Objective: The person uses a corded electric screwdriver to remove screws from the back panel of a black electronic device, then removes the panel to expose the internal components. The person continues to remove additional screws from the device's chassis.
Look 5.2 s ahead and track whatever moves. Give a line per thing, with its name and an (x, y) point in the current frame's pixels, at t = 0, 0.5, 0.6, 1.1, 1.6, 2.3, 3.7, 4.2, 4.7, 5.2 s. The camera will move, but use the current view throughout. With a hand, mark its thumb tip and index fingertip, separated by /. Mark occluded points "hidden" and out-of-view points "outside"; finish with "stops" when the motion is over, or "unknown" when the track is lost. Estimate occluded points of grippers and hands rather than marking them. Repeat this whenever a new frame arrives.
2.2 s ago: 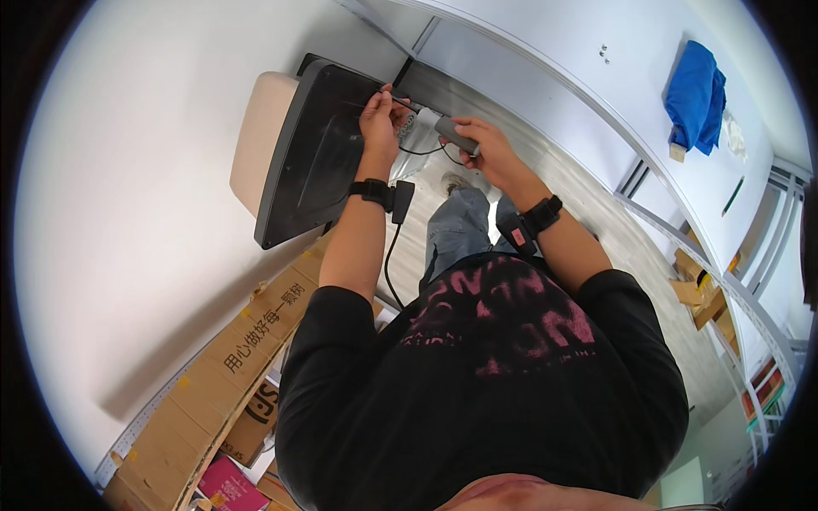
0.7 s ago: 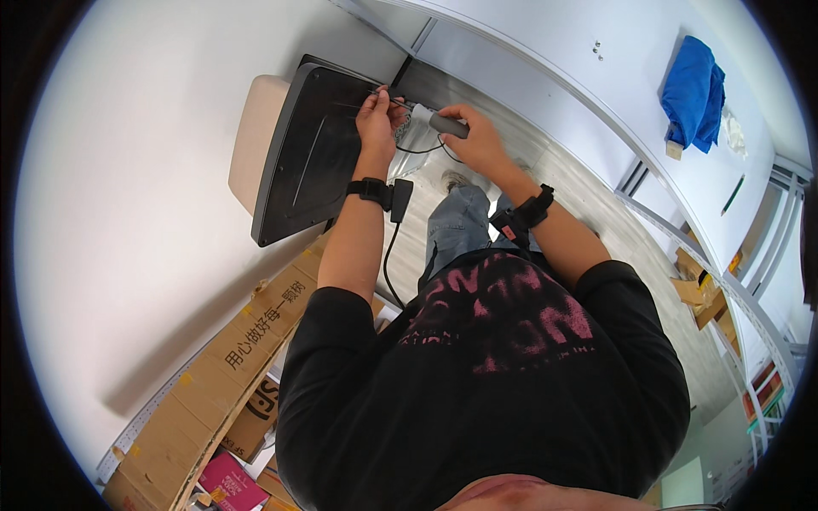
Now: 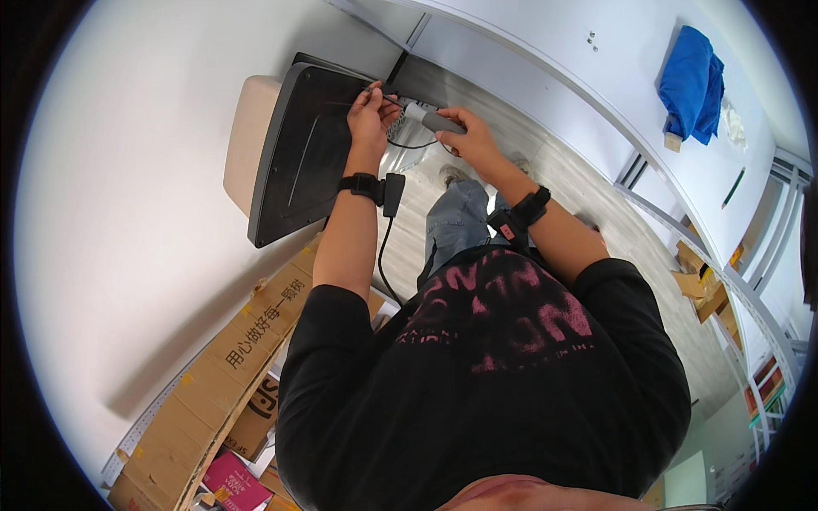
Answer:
grey electric screwdriver: (429, 119) (431, 120) (430, 120) (428, 118) (427, 116) (428, 124) (427, 128) (432, 125) (455, 127) (587, 156)
small metal screw: hidden hidden hidden hidden hidden hidden hidden hidden (386, 84) (538, 41)
left hand: (376, 88)/(380, 83) (375, 87)/(379, 88) (375, 87)/(379, 90) (377, 87)/(381, 86) (378, 86)/(381, 92) (379, 87)/(380, 93) (381, 89)/(381, 87) (381, 91)/(379, 86) (378, 84)/(390, 81) (536, 41)/(535, 37)
right hand: (437, 136)/(437, 118) (445, 117)/(434, 123) (445, 116)/(433, 123) (433, 134)/(433, 113) (431, 130)/(433, 106) (435, 133)/(433, 121) (430, 134)/(427, 128) (437, 134)/(433, 124) (466, 138)/(458, 126) (600, 168)/(588, 148)

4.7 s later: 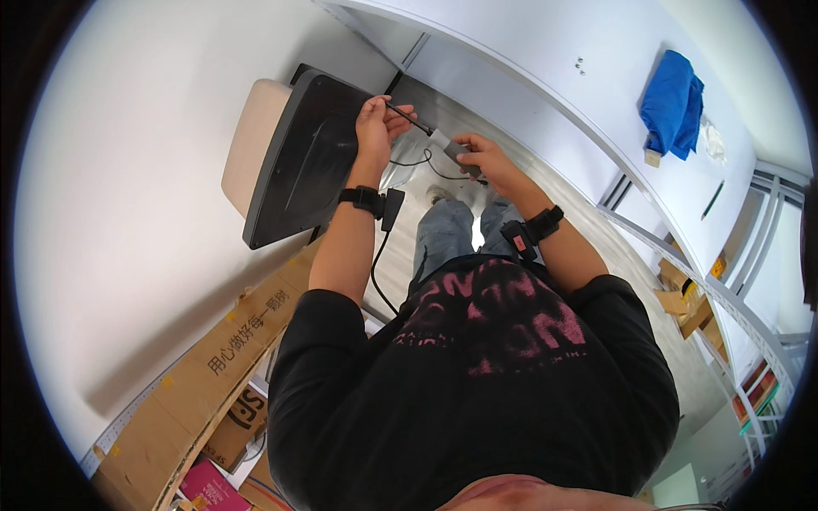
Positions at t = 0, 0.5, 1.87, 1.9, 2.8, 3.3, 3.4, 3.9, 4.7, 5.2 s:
grey electric screwdriver: (449, 146) (571, 174) (387, 216) (382, 222) (360, 244) (359, 243) (359, 244) (354, 243) stops
small metal screw: (386, 101) (530, 66) hidden hidden hidden hidden hidden hidden hidden hidden
left hand: (379, 100)/(390, 98) (529, 66)/(528, 62) (320, 221)/(328, 214) (318, 221)/(327, 213) (316, 216)/(320, 206) stops
right hand: (459, 156)/(451, 145) (583, 185)/(572, 167) (397, 215)/(389, 209) (391, 222)/(383, 216) (368, 245)/(362, 240) (369, 241)/(362, 243) (369, 241)/(362, 244) (357, 254)/(358, 235) stops

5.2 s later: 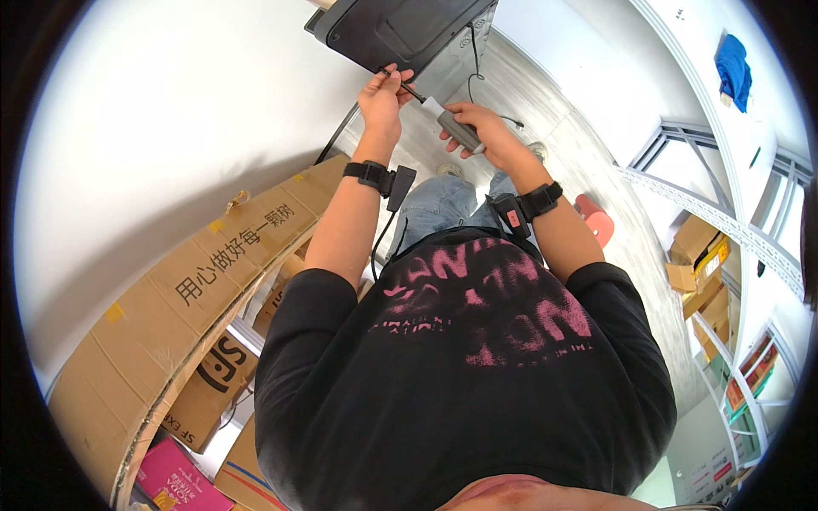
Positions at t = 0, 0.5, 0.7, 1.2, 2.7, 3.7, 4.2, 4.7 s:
grey electric screwdriver: (446, 119) (446, 119) (447, 118) (448, 117) (458, 134) (455, 130) stops
left hand: (395, 72)/(397, 66) (396, 72)/(398, 66) (396, 71)/(398, 66) (396, 70)/(399, 66) (413, 100)/(416, 97) (412, 95)/(409, 92) stops
right hand: (453, 118)/(443, 112) (453, 120)/(444, 111) (452, 129)/(446, 112) (451, 138)/(446, 113) (463, 141)/(455, 129) (463, 130)/(452, 123) stops

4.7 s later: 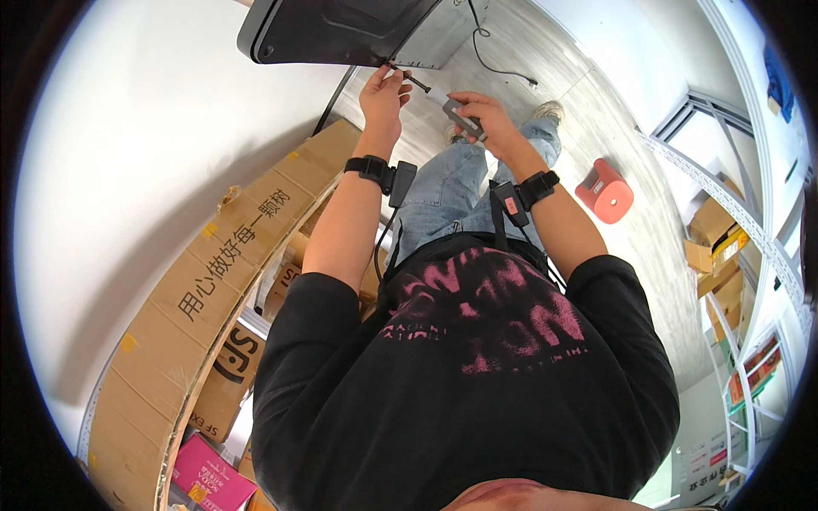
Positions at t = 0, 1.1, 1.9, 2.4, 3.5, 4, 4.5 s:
grey electric screwdriver: (451, 107) (451, 111) (451, 111) (453, 111) (451, 106) (455, 105) (487, 110)
left hand: (398, 72)/(395, 66) (402, 66)/(401, 64) (403, 67)/(401, 63) (402, 63)/(401, 65) (402, 64)/(403, 63) (403, 65)/(402, 63) (409, 58)/(422, 55)
right hand: (458, 110)/(448, 99) (454, 118)/(453, 105) (453, 117)/(451, 110) (453, 110)/(452, 106) (448, 126)/(456, 103) (453, 127)/(460, 102) (489, 135)/(494, 109)

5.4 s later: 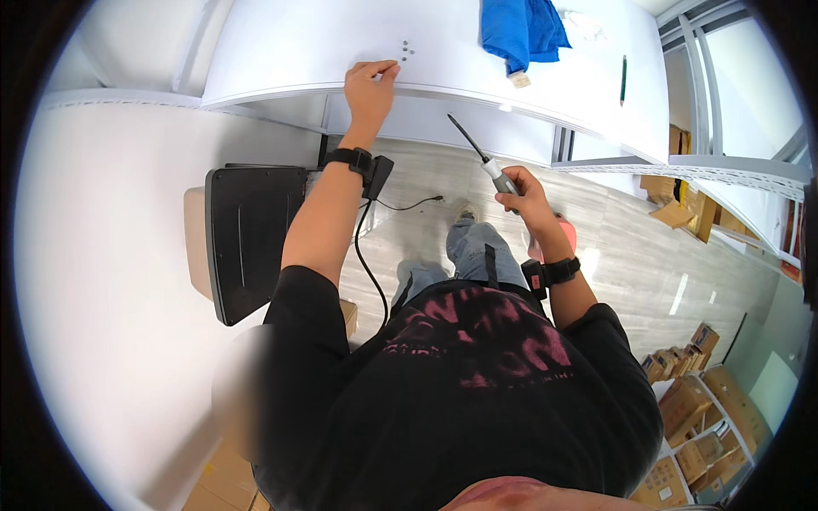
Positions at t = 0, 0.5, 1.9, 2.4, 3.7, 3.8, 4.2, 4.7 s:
grey electric screwdriver: (498, 178) (492, 166) (354, 189) stops
left hand: (396, 67)/(393, 63) (390, 68)/(386, 59) (301, 179)/(312, 171) (304, 176)/(311, 170) stops
right hand: (498, 197)/(500, 177) (493, 186)/(494, 166) (358, 189)/(359, 187) (356, 189)/(358, 181) (360, 181)/(361, 176) (362, 184)/(360, 184) stops

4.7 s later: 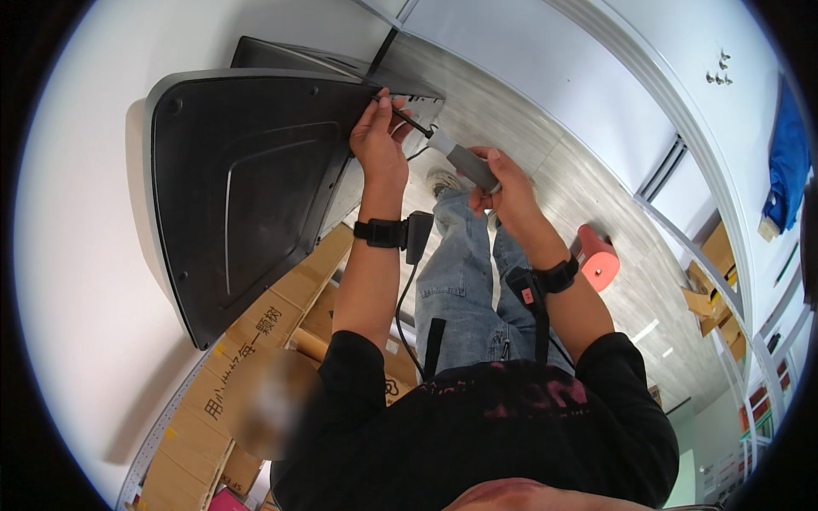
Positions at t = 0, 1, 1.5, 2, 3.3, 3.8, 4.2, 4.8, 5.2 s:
right hand: (481, 164)/(470, 154) (477, 161)/(472, 146) (477, 157)/(474, 147) (475, 172)/(466, 153) (478, 158)/(474, 144) (478, 160)/(470, 149) (468, 172)/(466, 151) (461, 179)/(468, 147) (463, 179)/(469, 149)

